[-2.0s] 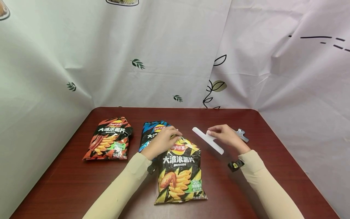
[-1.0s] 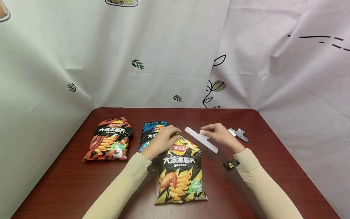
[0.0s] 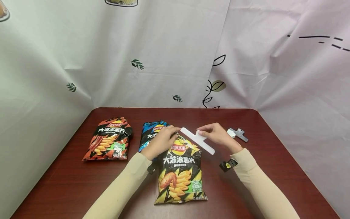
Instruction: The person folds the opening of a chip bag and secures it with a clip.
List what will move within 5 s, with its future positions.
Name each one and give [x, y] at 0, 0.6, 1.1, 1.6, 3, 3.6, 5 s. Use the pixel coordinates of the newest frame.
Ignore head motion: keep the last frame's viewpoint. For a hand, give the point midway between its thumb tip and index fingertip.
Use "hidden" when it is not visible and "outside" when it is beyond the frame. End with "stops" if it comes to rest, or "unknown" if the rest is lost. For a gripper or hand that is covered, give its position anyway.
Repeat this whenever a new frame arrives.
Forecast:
long white bag clip: [199, 140] [197, 141] [196, 142] [196, 142] [193, 143] stops
right hand: [196, 132] [194, 133] [193, 134] [193, 134] [189, 136] [189, 137] [189, 139]

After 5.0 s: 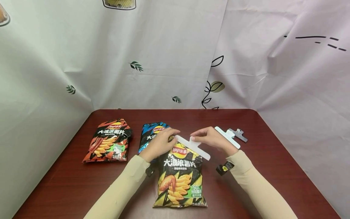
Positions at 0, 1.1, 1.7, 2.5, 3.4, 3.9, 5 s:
yellow chip bag: [180, 173] [186, 168] [189, 164] [192, 158] [194, 156] stops
long white bag clip: [193, 146] [198, 143] [201, 140] [205, 136] [207, 133] stops
left hand: [178, 136] [176, 132] [174, 129] [173, 130] [176, 136] [177, 135] unknown
right hand: [188, 139] [194, 136] [197, 133] [202, 128] [204, 126] [206, 126] [211, 136]

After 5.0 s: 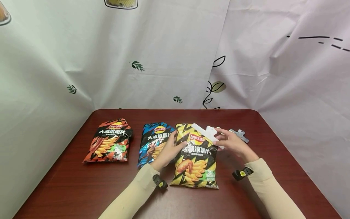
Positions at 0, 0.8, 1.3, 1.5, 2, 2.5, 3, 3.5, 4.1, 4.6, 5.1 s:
yellow chip bag: [195, 156] [201, 151] [203, 148] [204, 147] stops
long white bag clip: [209, 134] [211, 129] [211, 125] [211, 125] [211, 123] [210, 122] [208, 124] [208, 126] stops
right hand: [212, 136] [216, 131] [217, 128] [216, 128] [215, 128] [215, 127] [214, 128] [213, 130] [213, 131] [216, 129] [216, 122]

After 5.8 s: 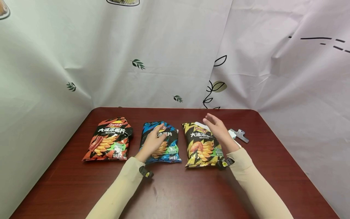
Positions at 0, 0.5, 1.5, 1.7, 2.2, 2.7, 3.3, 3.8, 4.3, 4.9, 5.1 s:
left hand: [162, 129] [153, 130] [144, 132] [144, 132] [143, 132] [143, 131] [143, 128] [141, 128] stops
right hand: [204, 117] [190, 122] [176, 130] [175, 133] unknown

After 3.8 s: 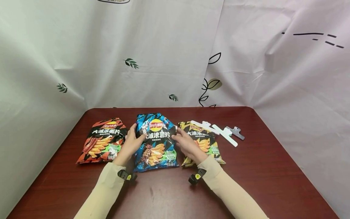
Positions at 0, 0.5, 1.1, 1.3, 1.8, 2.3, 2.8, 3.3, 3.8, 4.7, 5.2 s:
blue chip bag: [156, 142] [157, 143] [157, 146] [158, 146] [158, 148] [158, 148] [158, 150] [156, 152] [155, 154] [156, 157] [157, 158]
left hand: [136, 128] [135, 127] [134, 127] [134, 127] [134, 126] [138, 121] [148, 118] [152, 118] [154, 120] [153, 123] [153, 124]
right hand: [172, 132] [173, 133] [173, 132] [173, 132] [173, 133] [173, 133] [173, 133] [171, 134] [170, 136] [171, 139] [171, 139]

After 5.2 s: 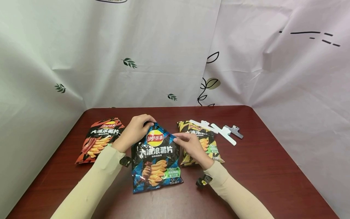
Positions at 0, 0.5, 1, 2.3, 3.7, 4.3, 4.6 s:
blue chip bag: [156, 158] [157, 159] [158, 161] [157, 163] [159, 165] stops
left hand: [152, 124] [152, 124] [150, 128] [150, 131] [155, 133] stops
right hand: [170, 139] [170, 139] [170, 142] stops

